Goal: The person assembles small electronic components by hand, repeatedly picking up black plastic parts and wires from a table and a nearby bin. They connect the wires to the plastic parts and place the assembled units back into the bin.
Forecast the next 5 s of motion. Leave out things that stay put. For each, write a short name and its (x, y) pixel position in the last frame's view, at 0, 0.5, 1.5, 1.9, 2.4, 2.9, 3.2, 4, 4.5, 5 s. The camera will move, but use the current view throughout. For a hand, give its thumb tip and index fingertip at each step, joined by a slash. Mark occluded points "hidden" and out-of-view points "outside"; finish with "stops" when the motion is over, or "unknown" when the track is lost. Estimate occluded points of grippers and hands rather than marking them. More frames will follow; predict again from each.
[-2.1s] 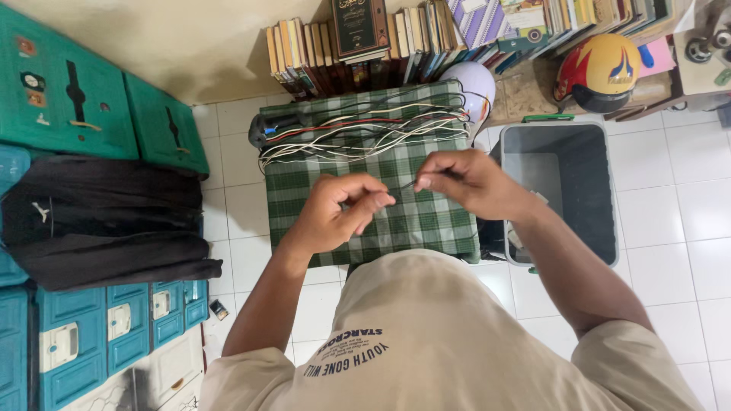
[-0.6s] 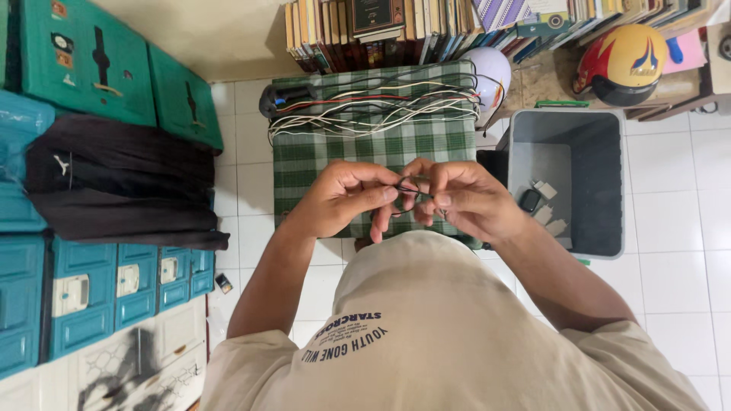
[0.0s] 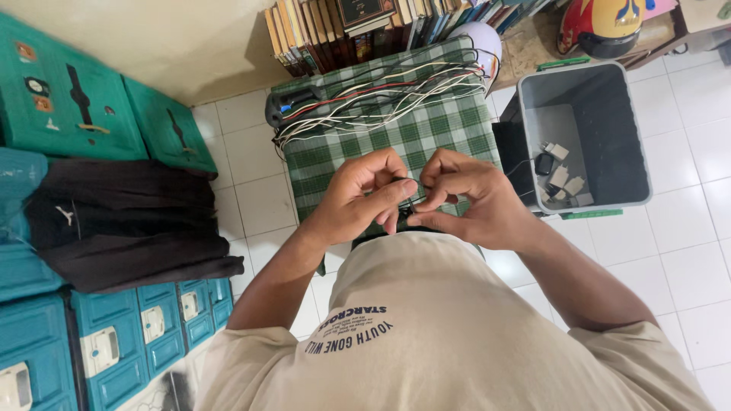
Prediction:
black wired earphones: (407, 207) (426, 182) (455, 139) (463, 137) (417, 132) (377, 134) (362, 162) (379, 159) (391, 189) (403, 188)
left hand: (410, 187)/(400, 192) (428, 199)/(418, 195) (409, 165)/(397, 170) (402, 160)/(392, 164) (347, 140)/(343, 152) (317, 139)/(318, 147) (353, 157)/(354, 163) (364, 153)/(370, 159) (382, 175)/(382, 189) (393, 185)/(393, 188)
right hand: (415, 224)/(425, 213) (434, 180)/(444, 138) (517, 116)/(573, 70) (616, 50)/(672, 8) (682, 71)/(686, 63) (584, 92)/(592, 94) (442, 155)/(435, 121) (403, 165)/(407, 175) (417, 214)/(410, 200) (407, 184)/(418, 176)

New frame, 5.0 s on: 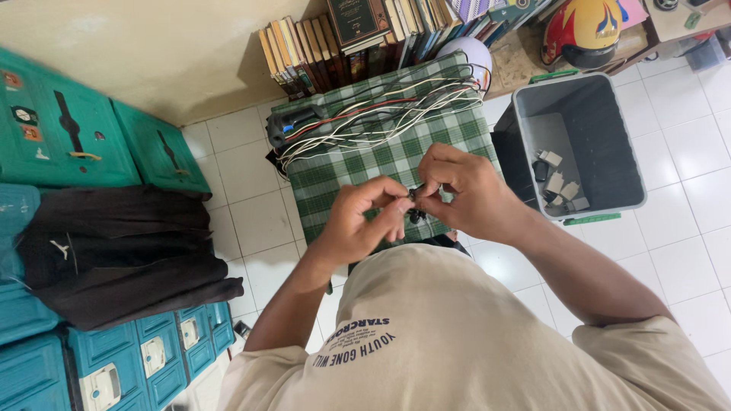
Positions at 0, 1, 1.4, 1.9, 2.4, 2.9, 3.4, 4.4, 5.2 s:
black wired earphones: (416, 208) (411, 172) (378, 172) (320, 200) (379, 208) (379, 205) (383, 187) (380, 208) (419, 186)
left hand: (406, 205)/(406, 208) (372, 203)/(367, 214) (337, 193)/(331, 205) (306, 189)/(311, 193) (368, 203)/(368, 211) (364, 207)/(366, 215) (370, 191)/(394, 185) (369, 195)/(375, 207) (416, 198)/(413, 194)
right hand: (419, 203)/(430, 195) (527, 96)/(551, 46) (564, 110)/(599, 56) (523, 139)/(545, 93) (399, 188)/(392, 191) (389, 190)/(380, 206) (410, 180)/(415, 169) (390, 236)/(402, 230) (428, 184)/(422, 139)

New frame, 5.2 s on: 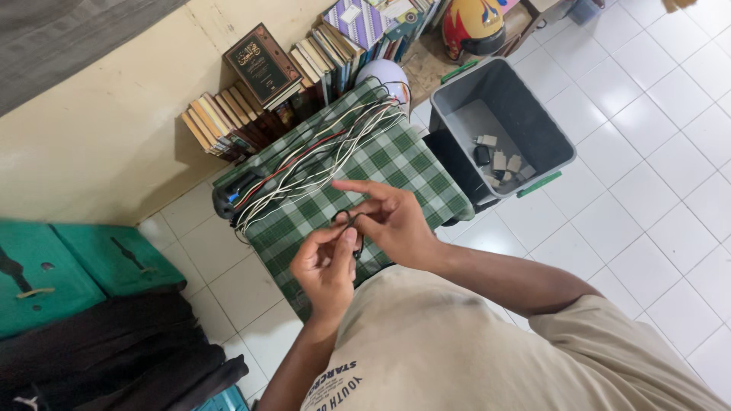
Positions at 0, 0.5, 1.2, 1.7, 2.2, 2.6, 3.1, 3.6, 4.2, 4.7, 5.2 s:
black wired earphones: (348, 223) (331, 212) (261, 246) (287, 239) (322, 257) (340, 261) (387, 221) (419, 219) (405, 203) (353, 199) (276, 234)
left hand: (351, 235)/(347, 231) (313, 227)/(310, 228) (237, 246)/(235, 245) (275, 243)/(275, 240) (306, 261)/(306, 264) (333, 267)/(335, 272) (373, 227)/(390, 237) (402, 223)/(413, 234) (403, 222)/(420, 226) (341, 242)/(352, 255) (261, 255)/(273, 259)
right hand: (355, 219)/(335, 180) (383, 155)/(390, 108) (451, 110)/(442, 91) (384, 190)/(373, 168) (329, 247)/(320, 244) (353, 262)/(355, 255) (408, 229)/(407, 227) (433, 230)/(432, 214) (422, 206)/(382, 122) (400, 107)/(392, 63) (374, 125)/(374, 92)

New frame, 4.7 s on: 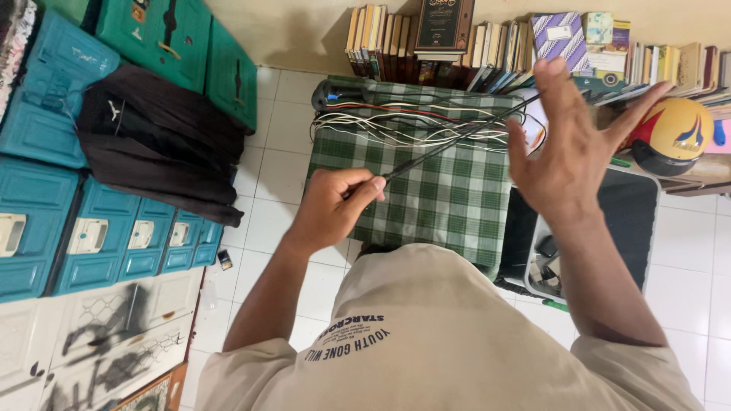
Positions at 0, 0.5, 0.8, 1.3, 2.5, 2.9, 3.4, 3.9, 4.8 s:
black wired earphones: (417, 162) (341, 137) (324, 123) (285, 114) (319, 160) (334, 173) (357, 168) (371, 182) (379, 148)
left hand: (378, 182)/(376, 202) (317, 141)/(323, 153) (297, 130)/(302, 145) (251, 113)/(258, 127) (308, 147)/(322, 166) (330, 157)/(339, 167) (355, 177)/(348, 168) (360, 180)/(358, 176) (328, 129)/(325, 125)
right hand: (524, 128)/(552, 79) (489, 124)/(514, 96) (520, 111)/(495, 90) (447, 182)/(471, 102) (318, 156)/(322, 158) (330, 182)/(341, 180) (373, 175)/(376, 135) (365, 195)/(387, 188) (458, 186)/(474, 190)

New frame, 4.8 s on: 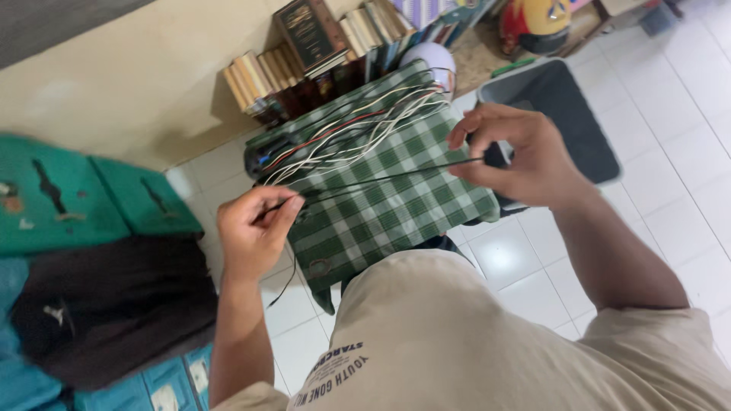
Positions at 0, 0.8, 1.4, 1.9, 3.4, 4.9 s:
black wired earphones: (360, 185) (331, 191) (318, 198) (343, 205) (356, 218) (304, 173)
left hand: (299, 198)/(293, 196) (270, 200)/(267, 203) (302, 202)/(302, 199) (337, 218)/(334, 223) (348, 220)/(344, 212) (259, 197)/(250, 194)
right hand: (454, 174)/(467, 168) (510, 160)/(514, 148) (452, 182)/(447, 131) (359, 191)/(359, 210) (358, 203)/(357, 171) (500, 110)/(524, 65)

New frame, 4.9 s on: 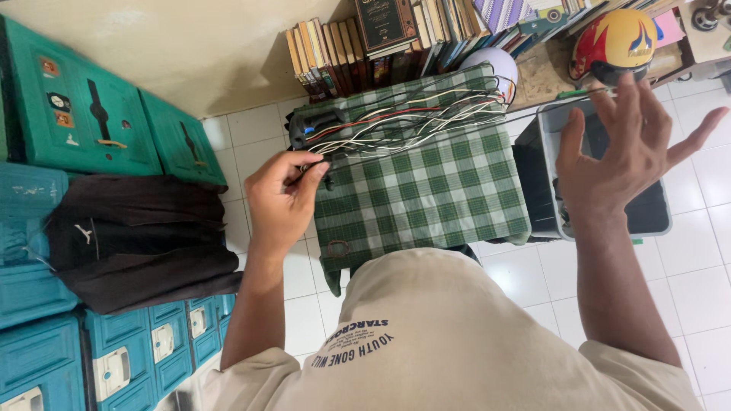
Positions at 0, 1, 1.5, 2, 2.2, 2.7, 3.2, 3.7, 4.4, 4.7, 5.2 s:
black wired earphones: (371, 150) (309, 176) (398, 181) (414, 208) (415, 214) (414, 197) (426, 209) (425, 192) (438, 185) (409, 201) (438, 191)
left hand: (323, 163)/(316, 159) (302, 160)/(296, 158) (392, 184)/(386, 177) (404, 216)/(397, 215) (405, 208)/(401, 223) (409, 196)/(408, 203) (416, 198)/(413, 207) (423, 191)/(417, 189) (414, 195)/(413, 208) (391, 187)/(389, 206) (418, 181)/(414, 197)
right hand: (584, 124)/(630, 80) (671, 98)/(687, 91) (457, 198)/(453, 157) (419, 217)/(420, 214) (421, 217)/(422, 211) (421, 220)/(421, 215) (417, 213)/(425, 195) (427, 193)/(427, 184) (513, 122)/(588, 86) (516, 114)/(566, 95) (586, 108)/(576, 111)

